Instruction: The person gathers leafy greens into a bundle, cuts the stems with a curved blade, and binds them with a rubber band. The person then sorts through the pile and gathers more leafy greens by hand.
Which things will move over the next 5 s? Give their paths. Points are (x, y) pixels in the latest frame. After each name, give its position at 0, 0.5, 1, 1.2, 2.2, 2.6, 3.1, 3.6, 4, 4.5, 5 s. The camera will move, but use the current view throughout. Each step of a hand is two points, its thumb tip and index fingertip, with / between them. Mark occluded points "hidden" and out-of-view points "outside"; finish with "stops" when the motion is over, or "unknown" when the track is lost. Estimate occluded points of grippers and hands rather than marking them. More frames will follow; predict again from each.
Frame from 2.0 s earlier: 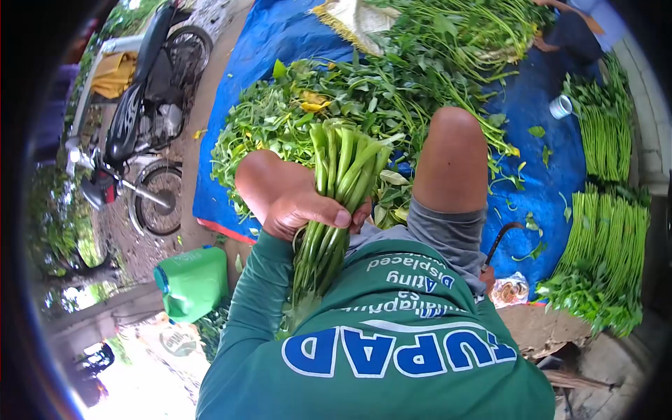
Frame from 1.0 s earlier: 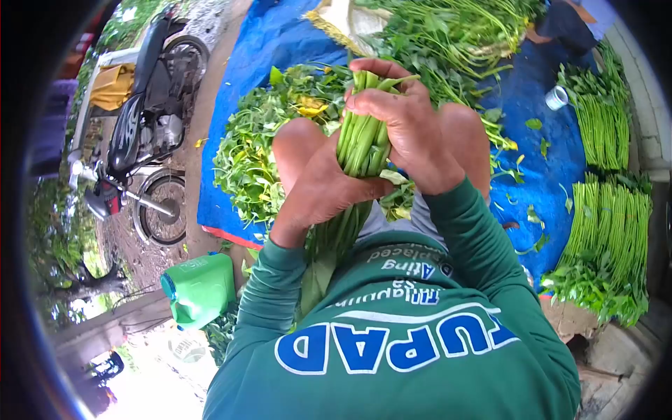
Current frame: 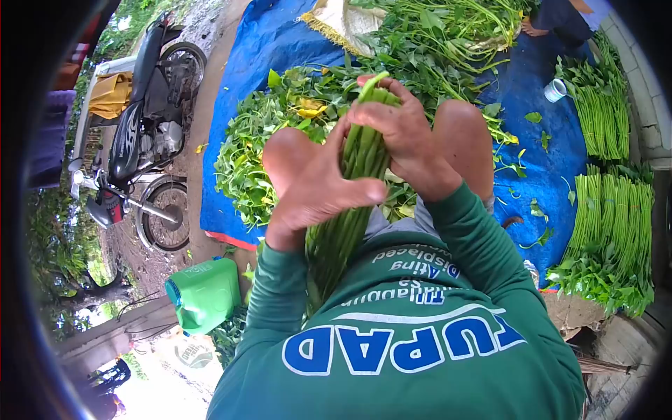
thick bundle of leafy greens: (349, 199) (216, 190) (100, 198) (170, 246) (434, 203) (434, 191) (430, 187) (430, 196) (440, 199) (454, 204) (464, 203)
left hand: (390, 187)/(380, 143) (205, 160)/(208, 130) (50, 220)/(51, 204) (94, 218)/(105, 185) (443, 212)/(435, 204) (438, 211)/(435, 204) (427, 201)/(425, 189) (409, 174)/(382, 135) (445, 223)/(441, 167) (454, 126)/(470, 154) (454, 159)/(440, 161)
right hand: (355, 110)/(359, 81) (453, 98)/(442, 76) (524, 167)/(523, 161) (532, 195)/(527, 195) (533, 264)/(534, 262) (546, 270)/(544, 270) (551, 224)/(547, 212) (433, 177)/(434, 141) (446, 179)/(465, 129) (456, 197)/(469, 151) (468, 203)/(475, 164)

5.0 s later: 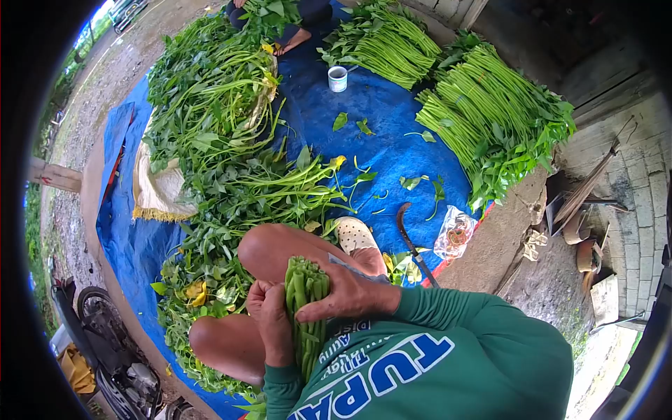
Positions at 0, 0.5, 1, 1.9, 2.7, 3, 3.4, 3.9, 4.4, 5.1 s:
thick bundle of leafy greens: (309, 315) (320, 316) (294, 306) (293, 336) (119, 366) hidden (89, 372) (239, 374) (230, 369) (223, 374)
blue rubber band: hidden (288, 261) (285, 289) (282, 336) hidden hidden hidden (219, 370) (213, 372) (207, 381)
left hand: (280, 284)/(272, 298) (286, 264)/(291, 294) (284, 333)/(277, 331) (298, 351)/(281, 315) unknown
right hand: (308, 317)/(293, 275) (367, 238)/(321, 241) (276, 388)/(246, 398) (284, 306)/(281, 320) unknown

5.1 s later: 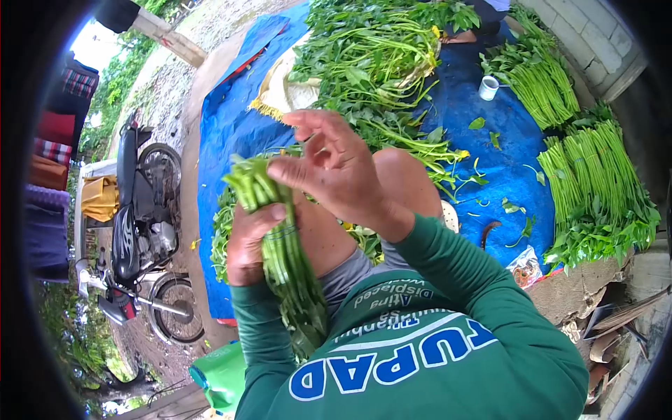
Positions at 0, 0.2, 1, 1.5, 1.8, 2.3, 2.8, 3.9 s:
thick bundle of leafy greens: (281, 247) (231, 223) (287, 102) (520, 121) (522, 130) (601, 101) (658, 123) (641, 163)
blue rubber band: (277, 231) (212, 204) outside (534, 78) (533, 102) (629, 122) hidden hidden
left hand: (279, 206)/(281, 176) (189, 187)/(204, 129) outside (604, 95)/(576, 56) (554, 113)/(550, 95) (479, 104)/(455, 60) (301, 164)/(289, 168) (236, 211)/(245, 206)
right hand: (272, 188)/(279, 131) (223, 261)/(232, 136) (334, 195)/(345, 33) (513, 163)/(549, 114) (516, 160)/(550, 116) (588, 100)/(597, 94) (650, 169)/(653, 177) (503, 202)/(501, 201)

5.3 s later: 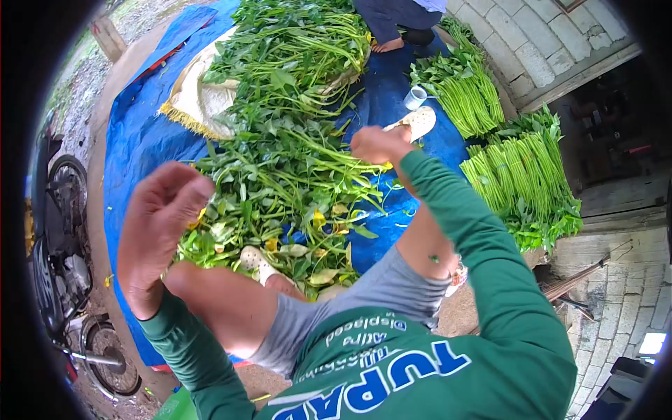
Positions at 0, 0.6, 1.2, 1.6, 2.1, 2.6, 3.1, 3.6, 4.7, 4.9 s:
small bunch of leafy stems: hidden (321, 151) (307, 145) (271, 161) (254, 149) (229, 178) (212, 187) (188, 182) (161, 198) (159, 194)
left hand: (207, 185)/(204, 193) (255, 199)/(242, 182) (284, 178)/(288, 182) (271, 170)/(277, 176) (258, 167)/(268, 171) (222, 160)/(238, 168) (191, 163)/(207, 164) (172, 161)/(187, 164) (138, 186)/(155, 182) (140, 182)/(157, 179)
right hand: (358, 154)/(359, 149) (337, 159)/(338, 156) (336, 185)/(326, 179) (299, 200)/(291, 183) (289, 137)/(286, 139) (291, 151)/(288, 152) (293, 236)/(283, 231) (295, 288)/(295, 287) (290, 189)/(290, 189) (291, 186)/(293, 183)

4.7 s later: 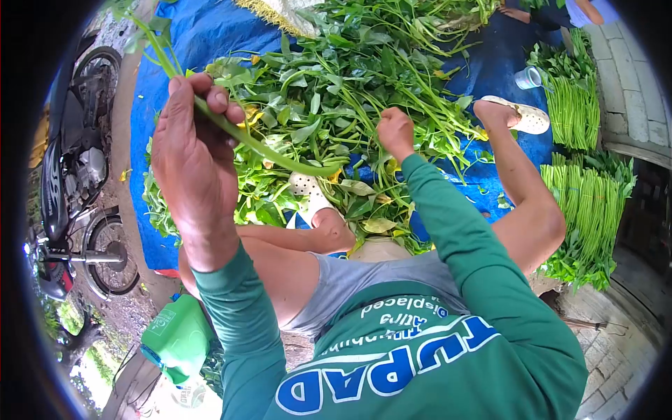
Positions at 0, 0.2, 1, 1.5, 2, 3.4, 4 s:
small bunch of leafy stems: (210, 110) (208, 102) (211, 93) (286, 78) (347, 95) (254, 98) (265, 102)
left hand: (169, 86)/(204, 81) (174, 81)/(210, 76) (197, 78)/(237, 83) (294, 89)/(320, 102) (345, 101)/(367, 112) (239, 73)/(262, 87) (261, 76)/(287, 102)
right hand: (379, 121)/(377, 119) (380, 117)/(382, 114) (399, 86)/(398, 82) (427, 110)/(424, 87) (362, 136)/(356, 117) (383, 132)/(385, 135) (441, 104)/(441, 102)

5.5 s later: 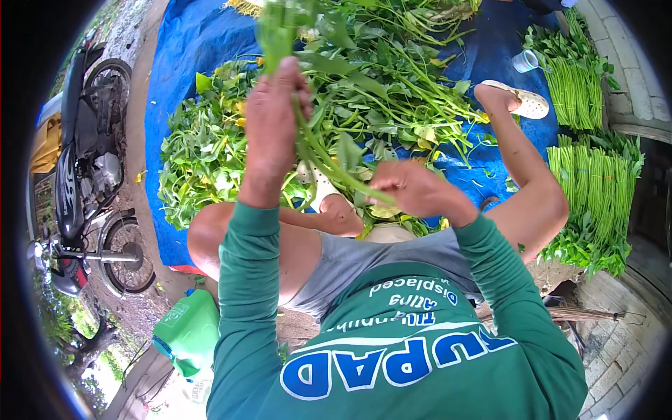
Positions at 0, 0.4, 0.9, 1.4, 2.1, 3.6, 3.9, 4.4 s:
small bunch of leafy stems: (289, 105) (240, 86) (241, 88) (301, 82) (324, 99) (323, 90) (314, 91) (333, 92)
left hand: (289, 62)/(300, 81) (240, 57)/(252, 75) (241, 61)/(255, 82) (332, 82)/(332, 102) (333, 78)/(344, 94) (312, 77)/(330, 99) (303, 74)/(324, 103) (317, 80)/(340, 113)
right hand: (378, 199)/(369, 195) (394, 116)/(395, 117) (419, 105)/(408, 108) (432, 113)/(414, 110) (362, 126)/(358, 127) (353, 149)/(354, 134) (352, 174)/(353, 162) (367, 95)/(375, 82)

